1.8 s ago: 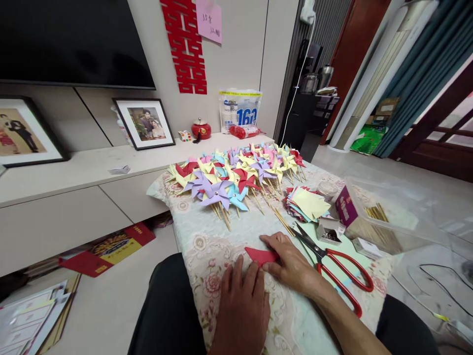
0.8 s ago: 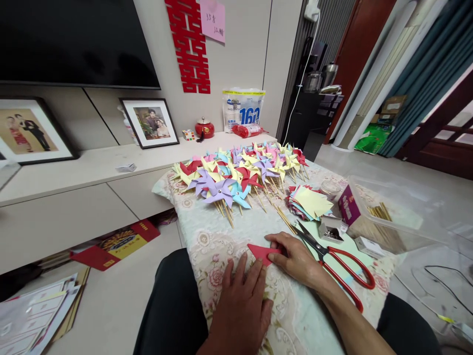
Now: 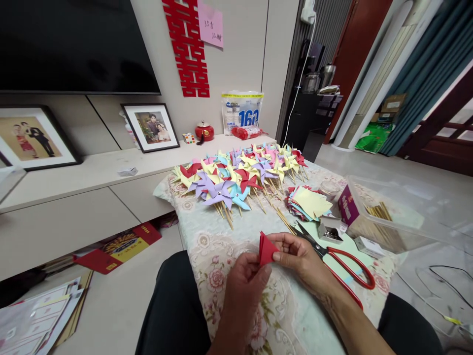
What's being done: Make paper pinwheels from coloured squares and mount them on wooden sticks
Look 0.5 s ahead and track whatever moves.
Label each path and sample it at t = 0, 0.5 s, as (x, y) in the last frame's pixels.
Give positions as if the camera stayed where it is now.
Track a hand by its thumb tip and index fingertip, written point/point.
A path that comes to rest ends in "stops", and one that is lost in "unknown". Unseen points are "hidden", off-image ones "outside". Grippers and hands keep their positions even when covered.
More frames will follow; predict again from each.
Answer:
red paper square: (266, 249) (257, 277)
left hand: (271, 265)/(266, 264) (255, 275)/(247, 277)
right hand: (271, 256)/(265, 242) (337, 263)/(330, 259)

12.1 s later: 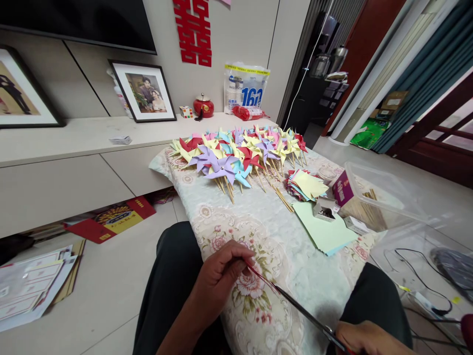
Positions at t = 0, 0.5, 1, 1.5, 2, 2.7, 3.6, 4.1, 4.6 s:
red paper square: (259, 275) (261, 275) (257, 260) (254, 241) (270, 216) (276, 223) (273, 228) (276, 231) (277, 236)
red-handled scissors: hidden hidden (349, 293) (328, 237) (331, 221) stops
left hand: (244, 259)/(254, 260) (252, 266)/(264, 265) (242, 253)/(249, 249) (254, 243)/(250, 232) (270, 221)/(265, 209) (272, 228)/(273, 215) (273, 223)/(274, 221) (274, 224)/(275, 216) (276, 225)/(273, 217)

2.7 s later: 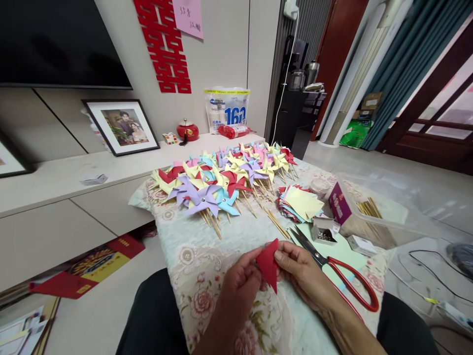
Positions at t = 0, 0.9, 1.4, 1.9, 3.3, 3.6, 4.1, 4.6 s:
red paper square: (268, 263) (264, 274) (268, 279) (271, 285) (273, 270) (270, 275) (271, 270) (269, 268)
left hand: (264, 271)/(265, 250) (264, 266)/(265, 261) (265, 268)/(266, 256) (268, 270)/(265, 255) (261, 261)/(255, 249) (257, 260)/(250, 248) (262, 261)/(254, 248) (267, 264)/(260, 252)
right hand: (272, 252)/(266, 258) (276, 256)/(268, 250) (277, 261)/(267, 257) (271, 274)/(263, 253) (277, 273)/(268, 247) (275, 272)/(273, 258) (274, 259)/(277, 260) (274, 262)/(275, 256)

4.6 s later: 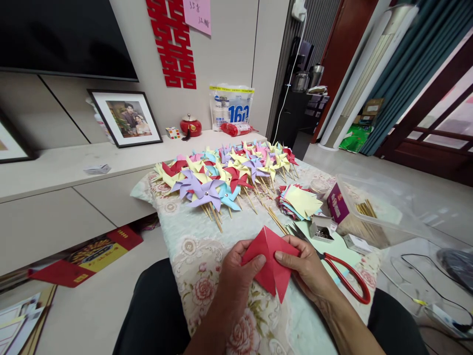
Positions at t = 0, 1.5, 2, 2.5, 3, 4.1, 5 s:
red paper square: (270, 259) (273, 245) (283, 262) (274, 254) (288, 285) (270, 249) (268, 234)
left hand: (268, 256)/(261, 245) (250, 247)/(248, 241) (252, 247)/(278, 263) (275, 251)/(274, 239) (287, 264)/(286, 265) (273, 246)/(272, 239) (267, 235)/(267, 231)
right hand: (275, 253)/(276, 249) (283, 247)/(284, 241) (286, 249)/(290, 248) (285, 243)/(284, 226) (283, 262)/(280, 219) (282, 243)/(287, 219) (277, 251)/(271, 250)

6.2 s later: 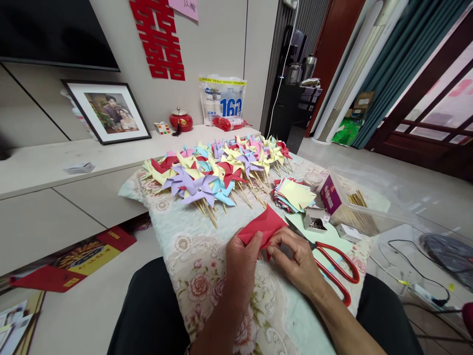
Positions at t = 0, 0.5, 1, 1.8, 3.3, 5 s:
left hand: (263, 232)/(263, 239) (263, 235)/(262, 246) (268, 236)/(267, 241) (255, 228)/(254, 222) (259, 229)/(255, 223) (265, 232)/(265, 235)
right hand: (270, 245)/(270, 254) (272, 243)/(273, 252) (272, 244)/(276, 253) (276, 243)/(268, 246) (283, 233)/(281, 214) (269, 252)/(263, 258)

